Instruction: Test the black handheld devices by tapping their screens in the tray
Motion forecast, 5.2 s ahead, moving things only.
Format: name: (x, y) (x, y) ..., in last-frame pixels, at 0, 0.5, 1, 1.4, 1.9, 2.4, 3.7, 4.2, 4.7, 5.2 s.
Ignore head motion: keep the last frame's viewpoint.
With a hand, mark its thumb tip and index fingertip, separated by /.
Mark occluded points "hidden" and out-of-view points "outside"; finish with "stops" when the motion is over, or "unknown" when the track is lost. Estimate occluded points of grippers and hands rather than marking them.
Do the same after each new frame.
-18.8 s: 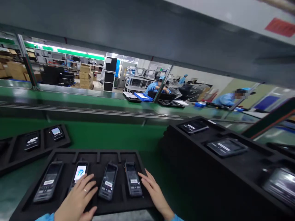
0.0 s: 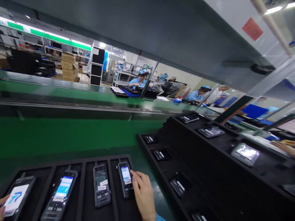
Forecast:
right hand: (135, 177)/(130, 171) (133, 181)/(128, 175) (128, 183)/(124, 175) (110, 196)/(106, 186) (111, 196)/(106, 188) stops

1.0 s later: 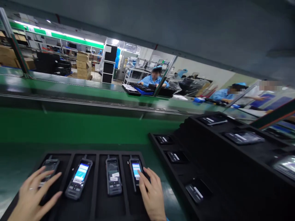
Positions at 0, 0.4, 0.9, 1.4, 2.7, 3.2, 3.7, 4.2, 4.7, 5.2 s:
left hand: (56, 188)/(62, 175) (73, 192)/(79, 182) (77, 196)/(84, 185) (76, 197)/(83, 185) (77, 198)/(84, 184) (76, 198)/(83, 184) (76, 197)/(84, 184) (76, 197)/(84, 183) (74, 197)/(80, 184) (78, 198)/(84, 183)
right hand: (140, 180)/(136, 172) (122, 188)/(118, 179) (122, 189)/(118, 181) stops

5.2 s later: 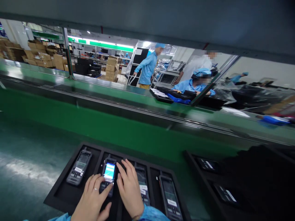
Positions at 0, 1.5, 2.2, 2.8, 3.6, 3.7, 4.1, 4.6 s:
right hand: (122, 174)/(117, 163) (120, 174)/(116, 164) (120, 175)/(116, 165) (116, 180)/(109, 176) (120, 175)/(114, 171) (120, 175)/(115, 171) (121, 174)/(116, 168) (120, 174)/(116, 167)

